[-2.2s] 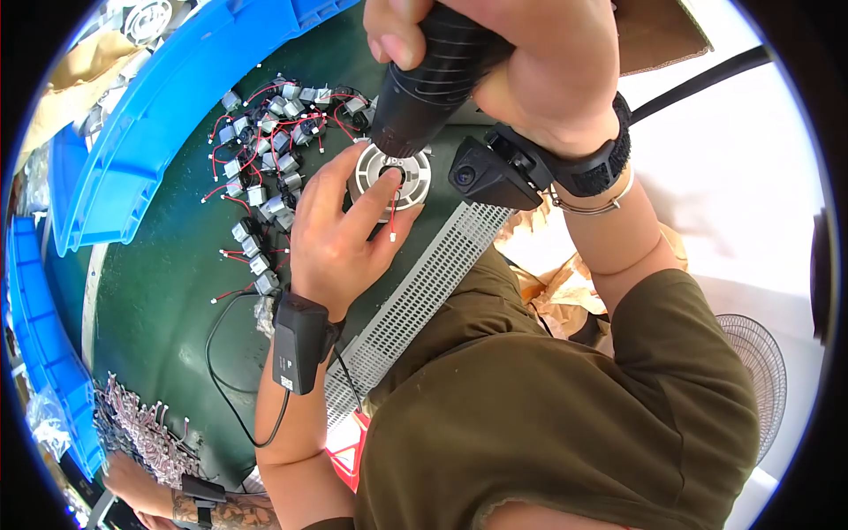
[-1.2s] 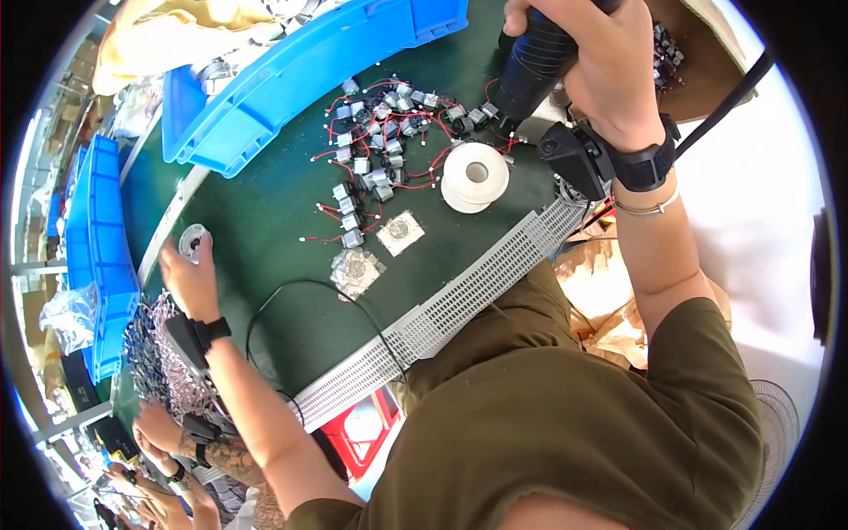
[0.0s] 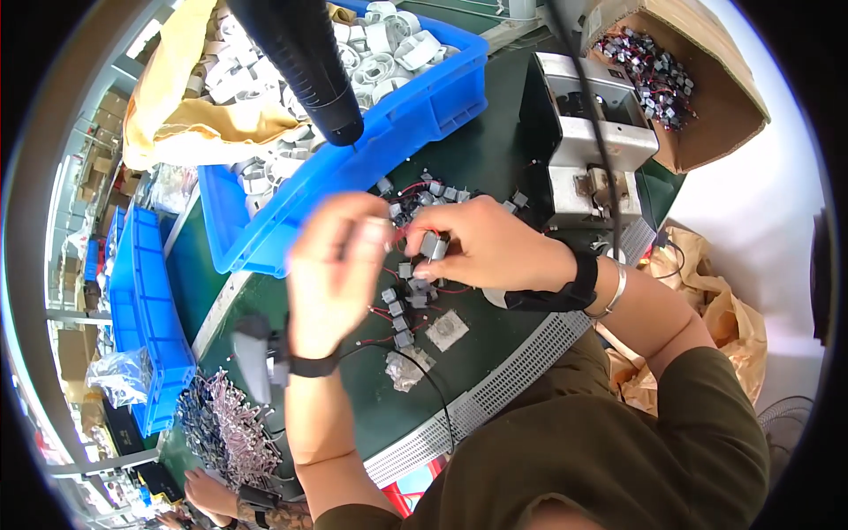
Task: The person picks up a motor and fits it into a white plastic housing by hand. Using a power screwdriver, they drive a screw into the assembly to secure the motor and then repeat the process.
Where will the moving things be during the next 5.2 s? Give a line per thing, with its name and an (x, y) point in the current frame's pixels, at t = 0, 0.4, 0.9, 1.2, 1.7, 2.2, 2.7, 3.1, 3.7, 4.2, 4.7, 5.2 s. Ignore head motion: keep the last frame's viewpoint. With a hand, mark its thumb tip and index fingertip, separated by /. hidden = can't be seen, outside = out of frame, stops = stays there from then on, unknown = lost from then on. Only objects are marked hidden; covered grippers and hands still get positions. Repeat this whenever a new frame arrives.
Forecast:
black power screwdriver: (294, 46) (294, 46) (294, 46) (294, 46) (294, 46) (446, 103) (667, 178) (658, 183) (597, 211) (574, 211) (558, 217) (549, 219)
white round plastic housing: hidden hidden (494, 288) (511, 282) (509, 282) (515, 273) (502, 276) (502, 278) (509, 274) stops
small motor with red wire: (433, 245) (469, 245) (565, 225) (532, 261) (512, 278) (513, 271) (499, 276) (500, 278) (507, 273) (512, 272) stops
left hand: (354, 206)/(357, 207) (291, 102)/(277, 91) (475, 273)/(472, 255) (511, 306)/(493, 249) (518, 303)/(499, 246) (511, 298)/(511, 277) (498, 299)/(502, 276) (500, 301)/(503, 277) (510, 297)/(507, 276) (518, 298)/(512, 276) stops
right hand: (426, 282)/(416, 254) (449, 259)/(434, 246) (570, 230)/(550, 205) (541, 273)/(528, 244) (518, 273)/(508, 258) outside (684, 138)/(690, 96) (673, 143)/(679, 105) (648, 186)/(619, 83) (567, 181)/(558, 101) (525, 188)/(534, 128) (494, 190)/(523, 195)

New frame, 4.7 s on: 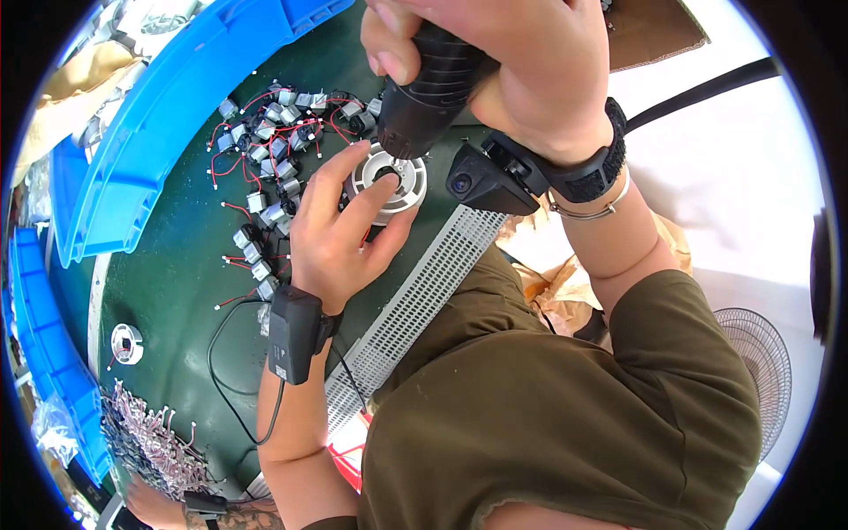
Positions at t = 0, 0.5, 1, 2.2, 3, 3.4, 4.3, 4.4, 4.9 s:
black power screwdriver: (437, 77) (415, 76) (427, 72) (431, 67) outside (408, 6) hidden hidden hidden
white round plastic housing: (388, 178) (389, 178) (391, 180) (392, 179) (190, 201) (139, 334) stops
small motor with red wire: (388, 178) (388, 176) (390, 179) (390, 179) (192, 200) hidden hidden hidden hidden
small motor with red wire: hidden hidden hidden hidden hidden hidden (314, 160) (316, 165) (398, 140)
left hand: (400, 210)/(389, 182) (398, 212)/(387, 183) (405, 211)/(389, 184) (406, 211)/(391, 182) (216, 226)/(169, 213) (172, 255)/(144, 249) (128, 55)/(130, 47) (155, 58)/(149, 38) (182, 198)/(147, 173)
right hand: outside outside outside (341, 30)/outside unknown

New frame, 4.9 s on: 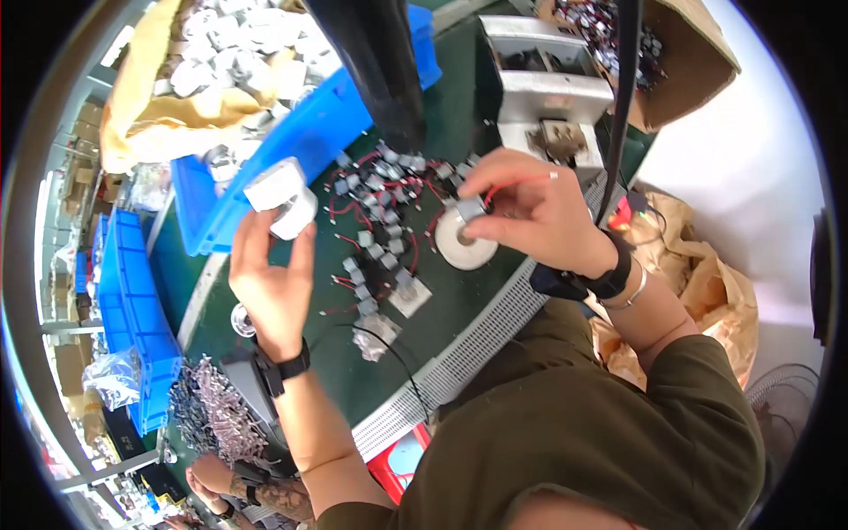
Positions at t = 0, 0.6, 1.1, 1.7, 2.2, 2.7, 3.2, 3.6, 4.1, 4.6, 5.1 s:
black power screwdriver: (371, 56) (371, 56) (371, 56) (371, 56) (588, 93) (597, 120) (612, 144) (513, 170) (498, 186) (489, 190) (453, 148)
white round plastic housing: (295, 213) (455, 245) (468, 240) (462, 239) (462, 236) (461, 238) (463, 236) (466, 234) (465, 235) (467, 235) (386, 209)
white round plastic housing: (274, 184) (359, 182) stops
small motor with red wire: (470, 208) (488, 211) (468, 222) (462, 239) (462, 236) (461, 239) (463, 236) (466, 234) (465, 234) (466, 234) (385, 209)
left hand: (306, 229)/(278, 205) (451, 263)/(444, 238) (478, 256)/(454, 205) (475, 264)/(453, 223) (462, 263)/(459, 235) (460, 269)/(457, 238) (463, 266)/(457, 236) (473, 261)/(464, 234) (470, 258)/(463, 231) (478, 263)/(469, 236) (398, 229)/(376, 210)
right hand: (470, 233)/(461, 195) (488, 225)/(477, 190) (480, 230)/(466, 206) (355, 69)/outside (582, 11)/outside (584, 80)/(590, 40) (611, 105)/(616, 63) (489, 109)/(492, 47) (462, 139)/(450, 66) (433, 154)/(436, 94) outside

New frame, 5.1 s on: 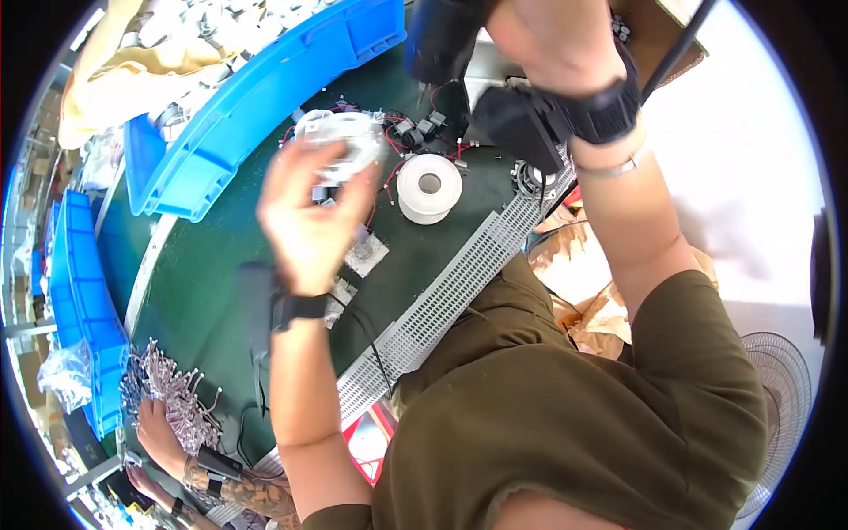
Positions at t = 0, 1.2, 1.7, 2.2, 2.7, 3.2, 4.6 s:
black power screwdriver: (444, 29) (250, 82) (250, 82) (250, 82) (250, 82) outside (479, 81)
white round plastic housing: (347, 143) (203, 266) (203, 266) (203, 266) (203, 266) (203, 266) hidden
white round plastic housing: (313, 126) (124, 337) (423, 186) (429, 184) stops
small motor with red wire: (347, 143) (202, 268) (202, 268) (202, 268) (202, 268) (202, 268) hidden
small motor with red wire: hidden hidden (450, 141) (427, 179) stops
left hand: (356, 177)/(334, 155) (158, 435)/(87, 286) (438, 214)/(400, 150) (438, 209)/(414, 153) (434, 211)/(418, 170) (423, 209)/(416, 180) (429, 209)/(425, 182)
right hand: outside (372, 239)/(368, 232) (455, 166)/(447, 127) (445, 180)/(428, 164) outside outside outside

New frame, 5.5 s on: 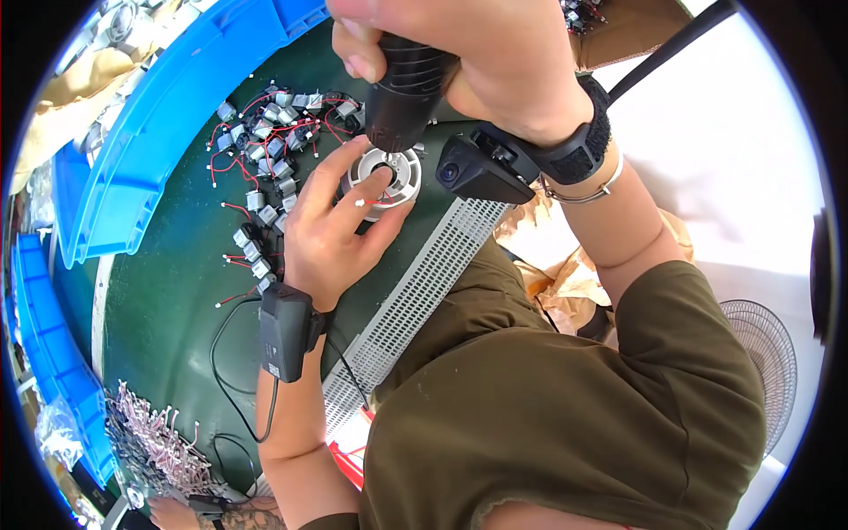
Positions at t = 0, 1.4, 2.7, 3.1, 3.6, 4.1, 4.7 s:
black power screwdriver: (411, 77) (427, 17) hidden hidden hidden hidden hidden
white round plastic housing: (386, 174) (130, 309) hidden hidden (136, 379) stops
white round plastic housing: hidden hidden hidden (138, 126) (222, 201) (370, 167) (376, 173)
small motor with red wire: (384, 174) (132, 302) hidden hidden hidden (138, 380) (138, 380)
small motor with red wire: hidden hidden (285, 207) (312, 288) (428, 201) (413, 154) (381, 128)
left hand: (396, 203)/(385, 175) (154, 284)/(123, 288) (66, 161)/(63, 150) (147, 126)/(135, 99) (260, 221)/(199, 162) (392, 190)/(359, 131) (392, 210)/(351, 122)

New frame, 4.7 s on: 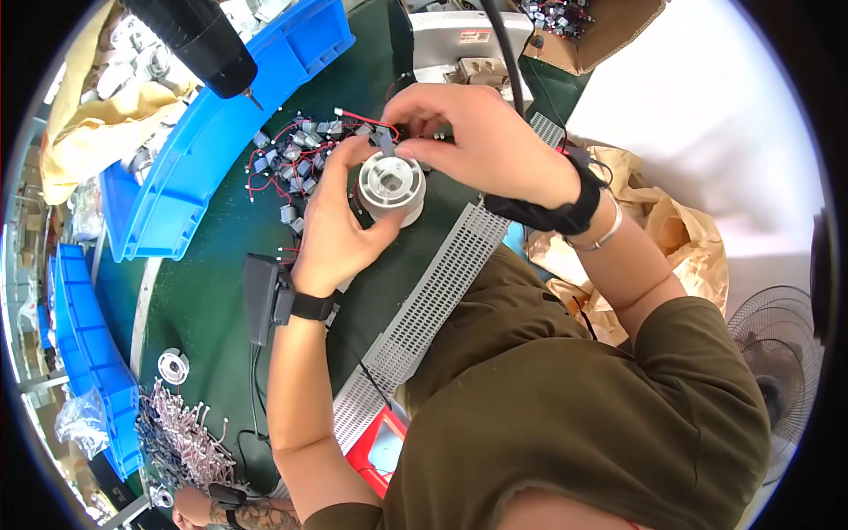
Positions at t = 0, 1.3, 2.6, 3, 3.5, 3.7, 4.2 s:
black power screwdriver: (199, 37) outside (529, 45) (528, 48) (515, 44) (534, 61) hidden
small motor with red wire: (386, 140) (395, 184) (381, 193) (381, 194) (383, 192) (387, 189) (394, 182)
left hand: (407, 216)/(365, 141) (409, 212)/(397, 182) (392, 223)/(385, 189) (393, 225)/(383, 190) (393, 223)/(383, 188) (397, 217)/(386, 185) (406, 212)/(391, 182)

